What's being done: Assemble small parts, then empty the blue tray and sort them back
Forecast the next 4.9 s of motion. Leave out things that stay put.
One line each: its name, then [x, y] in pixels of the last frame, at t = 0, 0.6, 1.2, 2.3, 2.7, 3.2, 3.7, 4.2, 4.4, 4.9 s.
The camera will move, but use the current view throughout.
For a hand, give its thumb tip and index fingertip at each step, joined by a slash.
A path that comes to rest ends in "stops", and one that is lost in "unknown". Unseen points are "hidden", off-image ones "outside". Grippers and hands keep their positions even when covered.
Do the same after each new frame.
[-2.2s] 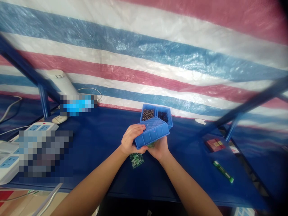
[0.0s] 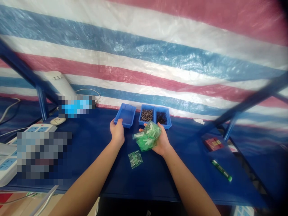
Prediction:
bunch of green plastic packets: [148, 137] [146, 143] [143, 156] [142, 152] [143, 150] [145, 152] [138, 153] [141, 156] stops
left hand: [122, 119]/[118, 118] [122, 120]/[117, 117] [123, 120]/[115, 116] [127, 120]/[118, 113] [131, 121]/[129, 113] [128, 119]/[130, 117] [126, 120]/[128, 117] [136, 125]/[140, 122] [136, 125]/[139, 122] [144, 142]/[142, 142]
right hand: [158, 123]/[145, 125] [156, 124]/[145, 127] [153, 130]/[147, 130] [132, 175]/[132, 143] [117, 159]/[123, 140] [114, 163]/[125, 140] [138, 163]/[134, 146] [145, 145]/[145, 136] [144, 147]/[143, 139] [148, 149]/[151, 141]

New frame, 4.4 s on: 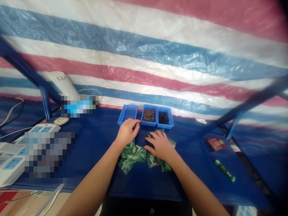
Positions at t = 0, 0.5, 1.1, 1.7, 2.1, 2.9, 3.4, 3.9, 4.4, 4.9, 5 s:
blue plastic tray: [149, 115] [149, 115] [149, 115] [149, 115] [149, 115] [149, 115] [150, 115] [151, 113] [145, 124] [145, 127] [145, 127]
bunch of green plastic packets: [144, 156] [145, 157] [146, 158] [144, 157] [146, 159] [145, 161] [145, 163] stops
pile of brass and black small parts: [149, 115] [149, 115] [149, 115] [149, 115] [149, 115] [149, 115] [149, 115] [150, 113] [144, 126] [146, 129] [147, 130]
left hand: [139, 125]/[142, 122] [147, 142]/[145, 142] [140, 146]/[135, 146] [143, 144]/[140, 147] [145, 148]/[144, 149] [151, 146]/[150, 149] [145, 129]/[142, 134] [138, 122]/[135, 128] [141, 123]/[137, 113] [143, 131]/[141, 114] [143, 132]/[142, 115]
right hand: [147, 147]/[146, 138] [151, 149]/[154, 141] [155, 133]/[154, 127] [146, 166]/[144, 148] [160, 163]/[158, 150] [157, 165]/[153, 154] [151, 125]/[149, 121] [154, 125]/[151, 125] [145, 142]/[145, 140] [152, 130]/[149, 130] [153, 129]/[148, 133]

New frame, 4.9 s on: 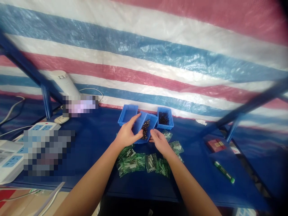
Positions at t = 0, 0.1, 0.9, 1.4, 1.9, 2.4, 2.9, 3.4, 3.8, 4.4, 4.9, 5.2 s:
blue plastic tray: [145, 127] [145, 127] [149, 129] [148, 129] [145, 122] [147, 119] [148, 114] stops
blue plastic tray: [165, 118] [165, 118] [165, 118] [165, 118] [165, 118] [165, 118] [165, 117] [166, 112] [146, 118] [148, 128] [151, 127] [153, 128]
pile of brass and black small parts: [146, 129] [147, 130] [150, 151] stops
pile of black screws: [164, 118] [164, 118] [164, 118] [164, 118] [164, 118] [164, 118] [164, 117] [165, 112] [144, 121] [147, 131] hidden hidden
left hand: [142, 131]/[141, 114] [142, 132]/[142, 115] [141, 137]/[148, 125] [141, 138]/[144, 126] [137, 127]/[132, 112] [136, 121]/[136, 112] [136, 121]/[137, 116] [137, 122]/[139, 118] [141, 124]/[133, 111] [145, 132]/[140, 114] [149, 137]/[147, 119] [150, 139]/[152, 124]
right hand: [152, 130]/[148, 130] [153, 129]/[147, 133] [150, 132]/[147, 137] [147, 135]/[145, 140] [149, 133]/[147, 131] [153, 127]/[156, 129] [162, 128]/[162, 123] [164, 125]/[160, 123] [150, 136]/[143, 133] [162, 123]/[154, 127] [161, 125]/[154, 133] [159, 133]/[154, 135]

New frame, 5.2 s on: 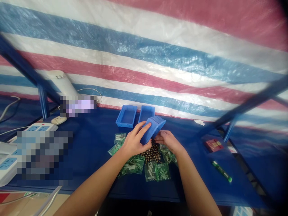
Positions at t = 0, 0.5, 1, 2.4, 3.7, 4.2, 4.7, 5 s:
blue plastic tray: [153, 128] [154, 131] [151, 132] [165, 119] [162, 118] stops
bunch of green plastic packets: [143, 164] [143, 164] [143, 164] [143, 164] [143, 163] [147, 152] [144, 150] [143, 148]
pile of brass and black small parts: [151, 154] [151, 154] [151, 154] [151, 154] [151, 154] [150, 145] [147, 149] [144, 140]
pile of black screws: hidden hidden [154, 147] [149, 146] [149, 146] [149, 141] [146, 142] [145, 136]
left hand: [149, 140]/[151, 124] [148, 143]/[156, 133] [144, 143]/[153, 133] [126, 129]/[127, 121] [134, 174]/[136, 147] [142, 156]/[145, 135] [141, 168]/[142, 146] [142, 166]/[138, 145]
right hand: [158, 134]/[153, 135] [157, 134]/[153, 136] [156, 138]/[150, 137] [169, 120]/[170, 119] [168, 176]/[170, 145] [154, 163]/[155, 137] [143, 158]/[145, 136] [145, 146]/[143, 136]

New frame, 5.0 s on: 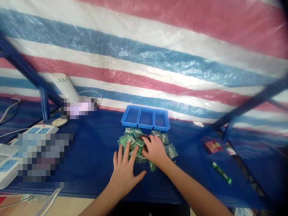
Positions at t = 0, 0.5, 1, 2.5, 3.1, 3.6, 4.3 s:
pile of black screws: [145, 138] [146, 138] hidden [168, 146] [167, 148] [167, 146] [157, 150]
left hand: [142, 168]/[139, 147] [142, 161]/[140, 143] [142, 156]/[145, 147] [151, 168]/[155, 154] [142, 165]/[138, 137] [139, 159]/[138, 135] [139, 159]/[139, 136]
right hand: [145, 147]/[143, 137] [146, 140]/[145, 137] [133, 133]/[134, 133] [178, 148]/[175, 140] [164, 168]/[165, 137] [165, 163]/[166, 134] [153, 166]/[155, 135]

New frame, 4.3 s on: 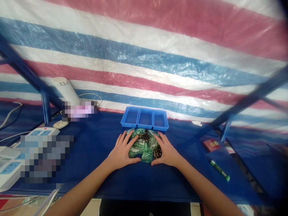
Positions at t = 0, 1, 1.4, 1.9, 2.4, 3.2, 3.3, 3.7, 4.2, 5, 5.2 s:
pile of brass and black small parts: [146, 137] [154, 149] stops
small green packet of metal parts: hidden [152, 137] [152, 137] [152, 137] [152, 137] [151, 139] [151, 139] [151, 136] [150, 130] stops
left hand: [139, 159]/[139, 136] [128, 130]/[129, 122] [130, 131]/[130, 121] [129, 132]/[129, 122] [129, 132]/[129, 121] [147, 133]/[145, 136] [147, 133]/[146, 137] [150, 133]/[152, 131] [148, 128]/[147, 129] stops
right hand: [153, 166]/[155, 135] [160, 130]/[160, 122] [158, 130]/[158, 124] [162, 129]/[159, 126] [161, 129]/[159, 122] [154, 149]/[151, 140] [153, 147]/[150, 139] [155, 133]/[152, 133] [155, 129]/[154, 129] stops

